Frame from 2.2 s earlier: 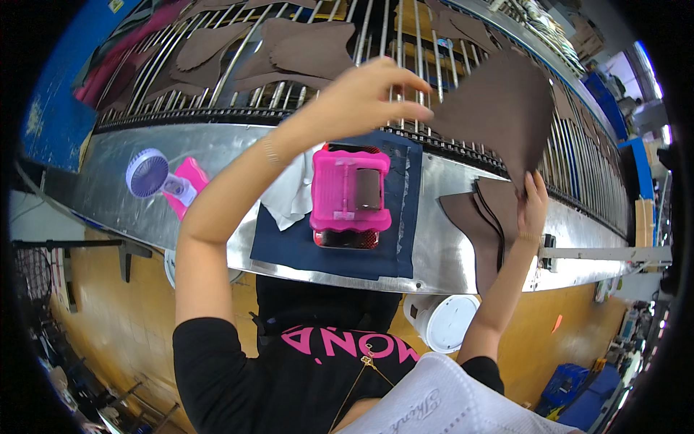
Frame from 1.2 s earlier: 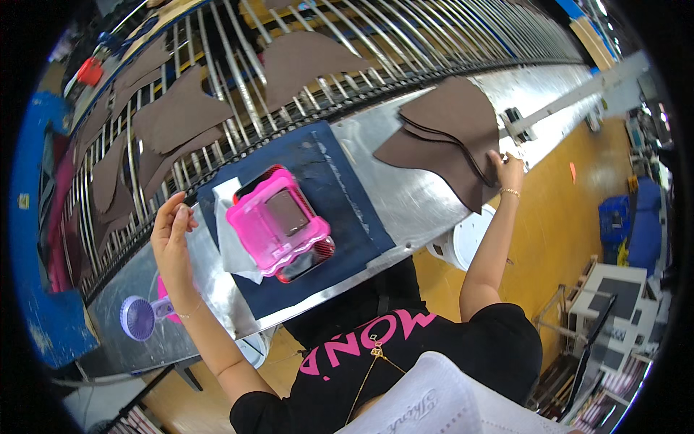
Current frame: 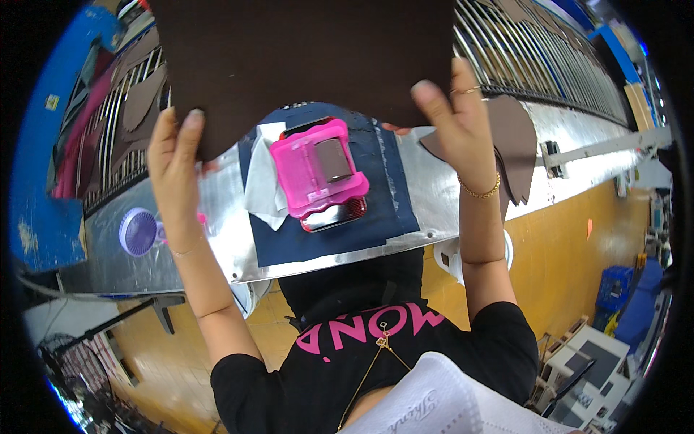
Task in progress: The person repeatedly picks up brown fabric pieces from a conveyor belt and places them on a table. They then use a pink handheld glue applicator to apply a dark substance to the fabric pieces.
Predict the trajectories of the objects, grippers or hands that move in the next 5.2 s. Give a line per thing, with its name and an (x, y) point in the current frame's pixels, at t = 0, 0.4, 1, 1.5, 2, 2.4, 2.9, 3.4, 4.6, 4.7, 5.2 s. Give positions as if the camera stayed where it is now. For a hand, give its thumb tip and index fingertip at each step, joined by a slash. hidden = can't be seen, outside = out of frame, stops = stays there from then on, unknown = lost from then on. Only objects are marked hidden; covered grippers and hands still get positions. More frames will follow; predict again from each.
brown fabric piece: (304, 54) (227, 93) (419, 141) (468, 37) (336, 17) (322, 36) stops
brown fabric piece: (513, 136) (513, 136) (513, 136) (513, 136) (513, 136) (513, 136) (506, 127) (510, 130) (251, 117) (283, 129) (488, 134)
left hand: (191, 115)/(193, 109) (133, 196)/(136, 189) (305, 152)/(301, 145) outside (243, 3)/outside (216, 80)/(199, 55) (224, 82)/(210, 58) (232, 82)/(211, 53) (182, 196)/(185, 190) (213, 187)/(215, 183) (365, 144)/(360, 138)
right hand: (411, 91)/(411, 77) (326, 146)/(320, 132) (472, 155)/(471, 149) (525, 87)/(524, 88) (377, 24)/(379, 20) (381, 24)/(391, 27) (523, 164)/(534, 168) (517, 162)/(528, 164) (352, 146)/(351, 133) (382, 146)/(379, 135) (514, 168)/(512, 172)

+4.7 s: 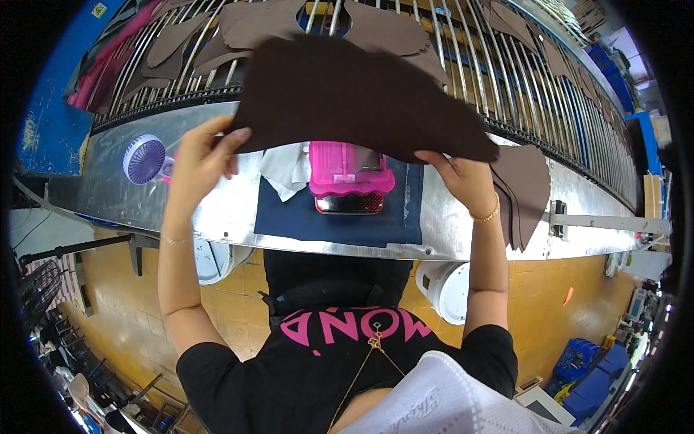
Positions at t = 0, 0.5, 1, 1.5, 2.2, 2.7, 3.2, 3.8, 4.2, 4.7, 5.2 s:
brown fabric piece: (352, 100) (529, 174) (478, 21) outside (377, 15) (377, 15) (377, 15) (377, 15) (377, 15) (377, 15) hidden
brown fabric piece: (524, 182) (524, 182) (524, 182) (524, 182) (524, 182) (531, 183) (576, 110) (303, 50) (437, 115) (536, 148) (402, 26)
left hand: (245, 134)/(248, 131) (407, 146)/(404, 138) outside outside (291, 64)/(283, 25) (308, 76)/(308, 77) (359, 58)/(350, 16) (162, 113)/(162, 101) (297, 128)/(297, 125) (507, 124)/(486, 119) (365, 23)/(347, 17)
right hand: (421, 153)/(420, 143) (526, 217)/(523, 220) (498, 83)/(496, 86) (394, 34)/(401, 28) (538, 152)/(531, 151) (525, 224)/(535, 234) (570, 154)/(560, 141) (371, 137)/(374, 126) (451, 169)/(453, 167) (575, 207)/(573, 205) (533, 218)/(547, 220)

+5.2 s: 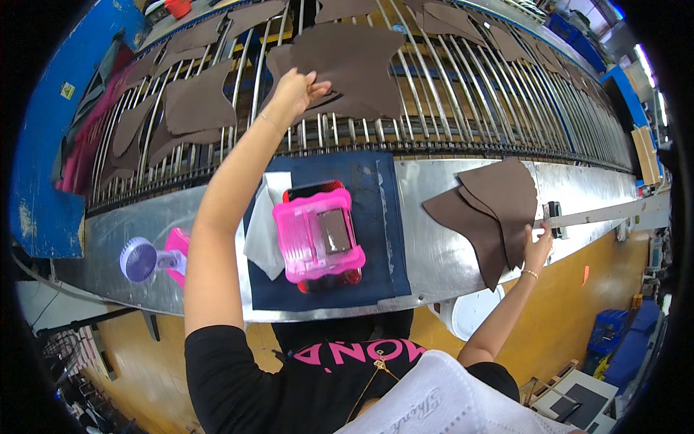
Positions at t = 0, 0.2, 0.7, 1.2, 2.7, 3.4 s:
brown fabric piece: (347, 67) (323, 70) (316, 78) stops
brown fabric piece: (506, 197) (502, 194) (502, 195) (519, 178) (461, 200) (432, 71)
left hand: (310, 74)/(293, 70) (302, 82)/(292, 82) (287, 88)/(270, 82) (269, 119)/(273, 105) (333, 219)/(329, 209) (241, 174)/(241, 151)
right hand: (526, 224)/(541, 220) (513, 230)/(530, 232) (512, 227)/(529, 234) (539, 218)/(548, 211) (484, 221)/(482, 216) (429, 101)/(431, 92)

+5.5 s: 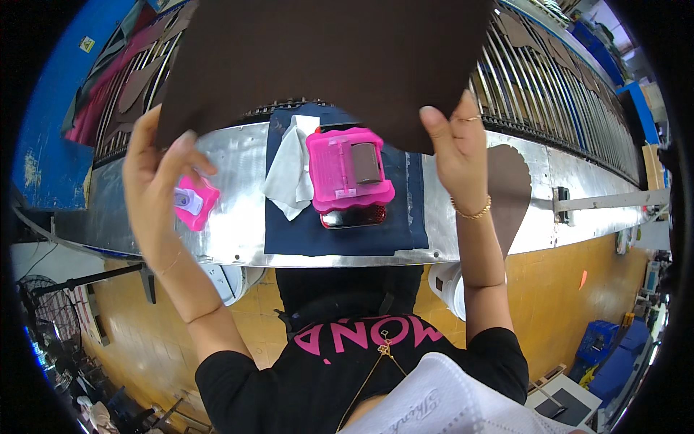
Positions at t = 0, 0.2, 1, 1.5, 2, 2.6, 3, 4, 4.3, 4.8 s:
brown fabric piece: (325, 60) (269, 67) (403, 111) (523, 103) (441, 53) (398, 68) stops
brown fabric piece: (507, 193) (507, 193) (507, 193) (507, 193) (507, 193) (507, 193) (517, 169) (279, 79) (293, 88) (462, 175)
left hand: (199, 129)/(198, 106) (142, 149)/(144, 138) (280, 152)/(282, 152) (403, 128)/(399, 113) (259, 107)/(256, 87) (254, 115)/(260, 103) (281, 134)/(287, 121) (171, 153)/(175, 151) (198, 164)/(202, 164) (343, 153)/(345, 145)
right hand: (436, 102)/(436, 75) (365, 109)/(368, 80) (442, 157)/(439, 152) (546, 151)/(545, 143) (484, 80)/(484, 74) (514, 207)/(532, 210) (511, 208)/(519, 212) (354, 132)/(358, 98) (378, 143)/(377, 118) (488, 191)/(489, 180)

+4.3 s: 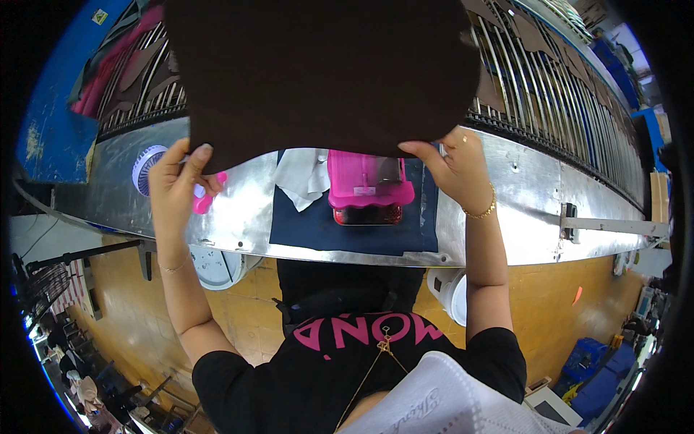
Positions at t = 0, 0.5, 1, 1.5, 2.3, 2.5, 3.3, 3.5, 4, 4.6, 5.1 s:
brown fabric piece: (323, 76) (483, 191) (559, 126) (479, 38) (436, 37) stops
pink roller glue applicator: (369, 179) (369, 179) (369, 179) (369, 179) (369, 179) (369, 179) (374, 169) (382, 178) (445, 208) (480, 350) (477, 324)
left hand: (211, 146)/(215, 146) (368, 151)/(371, 143) (523, 50)/(524, 39) unknown
right hand: (407, 146)/(409, 120) (504, 207)/(507, 196) (578, 182)/(575, 181) (499, 72)/(498, 65) (469, 167)/(463, 155) (409, 223)/(432, 182) (385, 202)/(404, 173) (385, 201)/(404, 171) (434, 236)/(452, 208) (483, 370)/(494, 348) (492, 320)/(495, 308)

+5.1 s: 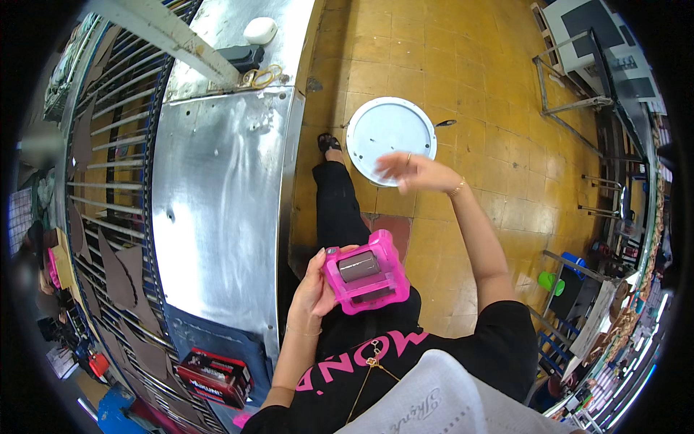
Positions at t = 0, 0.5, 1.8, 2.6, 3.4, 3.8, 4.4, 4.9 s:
pink roller glue applicator: (365, 273) (351, 253) (355, 249) (352, 244) hidden hidden (356, 265) (355, 264)
white round bucket lid: (390, 139) (391, 144) (385, 107) stops
metal ladle: (446, 124) (446, 124) (446, 124) (433, 150) (435, 171) (429, 167) stops
left hand: (320, 248)/(358, 248) (311, 238)/(343, 237) (315, 236)/(345, 235) (311, 234)/(339, 231) unknown
right hand: (397, 188)/(384, 171) (394, 185)/(394, 183) (381, 141)/(381, 139) (437, 154)/(438, 157) (435, 182)/(436, 195) (433, 178)/(433, 186) (437, 173)/(439, 175) (440, 172)/(442, 175)

